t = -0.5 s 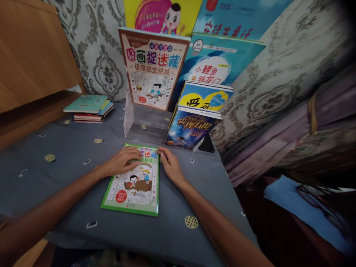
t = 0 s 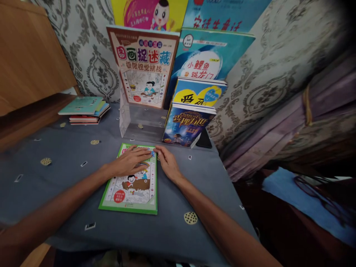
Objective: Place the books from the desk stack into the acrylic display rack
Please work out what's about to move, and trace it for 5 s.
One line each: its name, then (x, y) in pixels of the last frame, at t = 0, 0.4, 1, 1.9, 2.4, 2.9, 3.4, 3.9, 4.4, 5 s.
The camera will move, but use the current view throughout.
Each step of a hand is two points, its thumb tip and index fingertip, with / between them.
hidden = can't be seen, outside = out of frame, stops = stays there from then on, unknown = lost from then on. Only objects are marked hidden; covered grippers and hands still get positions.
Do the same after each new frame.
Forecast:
green-bordered picture puzzle book: (132, 177) (133, 176) (133, 176) (131, 176) (114, 178) (113, 168) (113, 165) (113, 166) (113, 166) (112, 171)
left hand: (148, 168)/(154, 158) (149, 192)/(159, 182) (145, 196)/(154, 188) (118, 159)/(123, 147) (137, 161)/(138, 157) (141, 173)/(145, 166) (141, 172)/(139, 171) (139, 171)/(139, 171) (140, 172)/(139, 172) (114, 158)/(117, 152)
right hand: (158, 151)/(153, 148) (156, 153)/(152, 148) (150, 163)/(147, 154) (139, 180)/(140, 164) (152, 165)/(147, 159) (156, 159)/(150, 154) (157, 161)/(150, 157) (157, 161)/(151, 157) (157, 163)/(150, 157) (143, 177)/(143, 171)

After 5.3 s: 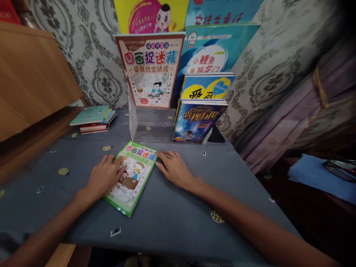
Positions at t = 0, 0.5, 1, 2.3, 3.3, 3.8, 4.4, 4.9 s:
green-bordered picture puzzle book: (130, 176) (135, 165) (133, 166) (133, 166) (134, 168) (135, 169) (136, 166) (146, 172)
left hand: (124, 166)/(122, 160) (133, 176)/(134, 167) (140, 196)/(144, 188) (139, 197)/(144, 188) (125, 160)/(126, 150) (125, 153)/(123, 150) (121, 149)/(120, 146) (132, 156)/(131, 153)
right hand: (156, 162)/(154, 155) (153, 152)/(152, 146) (152, 153)/(151, 148) (151, 198)/(140, 194) (148, 156)/(148, 148) (149, 155)/(150, 145) (151, 152)/(150, 154) (158, 158)/(162, 161)

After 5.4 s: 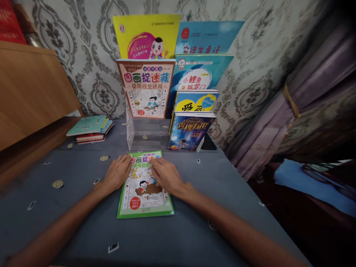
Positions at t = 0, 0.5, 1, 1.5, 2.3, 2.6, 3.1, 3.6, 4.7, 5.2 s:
left hand: (131, 163)/(134, 160) (130, 164)/(133, 160) (134, 163)/(136, 161) (153, 161)/(161, 159) (154, 159)/(163, 155) (154, 159)/(162, 156) (153, 160)/(161, 157) (154, 159)/(161, 157) (134, 158)/(142, 155) (119, 163)/(129, 158)
right hand: (153, 167)/(148, 166) (135, 165)/(128, 158) (158, 163)/(155, 156) (161, 164)/(159, 149) (161, 164)/(158, 151) (162, 167)/(160, 152) (165, 178)/(159, 167) (172, 208)/(162, 196) (176, 224)/(168, 221) (175, 224)/(167, 222)

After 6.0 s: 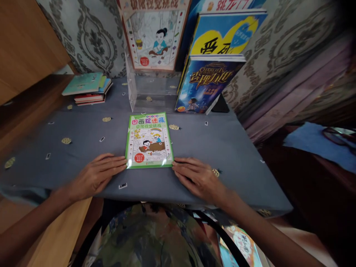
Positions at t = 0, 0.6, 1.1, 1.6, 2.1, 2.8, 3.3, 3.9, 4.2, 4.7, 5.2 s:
left hand: (114, 171)/(130, 165) (142, 173)/(161, 169) (163, 172)/(176, 169) (166, 170)/(174, 169) (167, 167)/(173, 169) (166, 170)/(172, 169) (167, 170)/(172, 170) (166, 170)/(173, 170) (167, 170)/(173, 170) (158, 167)/(170, 164) (136, 143)/(142, 135)
right hand: (177, 172)/(169, 171) (178, 174)/(172, 173) (180, 177)/(173, 175) (180, 173)/(175, 175) (180, 175)/(173, 175) (179, 174)/(174, 173) (176, 167)/(171, 168) (177, 171)/(168, 162) (178, 171)/(168, 163) (177, 170)/(169, 164) (166, 150)/(162, 141)

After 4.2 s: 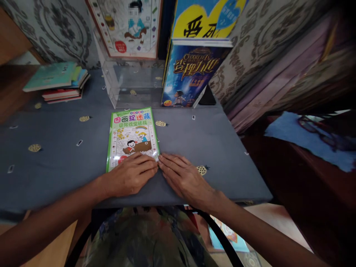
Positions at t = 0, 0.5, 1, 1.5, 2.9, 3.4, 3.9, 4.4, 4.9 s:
green-bordered picture puzzle book: (133, 138) (132, 140) (134, 144) (133, 145) (112, 89) (99, 35) outside outside outside
left hand: (152, 173)/(159, 172) (142, 172)/(155, 167) (119, 145)/(126, 136) (113, 127)/(112, 118) (79, 88)/(90, 87) (50, 19)/outside outside outside outside
right hand: (165, 172)/(154, 165) (163, 172)/(154, 166) (151, 150)/(147, 141) (146, 127)/(146, 119) (154, 98)/(144, 93) (148, 46)/outside outside outside outside

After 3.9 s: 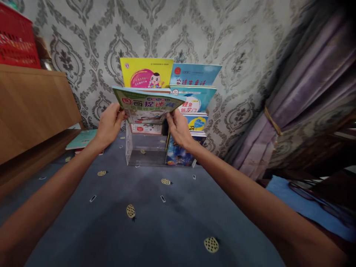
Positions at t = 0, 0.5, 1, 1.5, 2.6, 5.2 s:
left hand: (124, 111)/(127, 112) (125, 108)/(126, 109) (128, 112)/(129, 114) (128, 112)/(126, 106) (131, 101)/(126, 92) (129, 123)/(135, 122)
right hand: (166, 112)/(163, 111) (164, 108)/(161, 106) (166, 114)/(167, 93) (163, 122)/(162, 103) (160, 115)/(156, 101) (154, 141)/(146, 134)

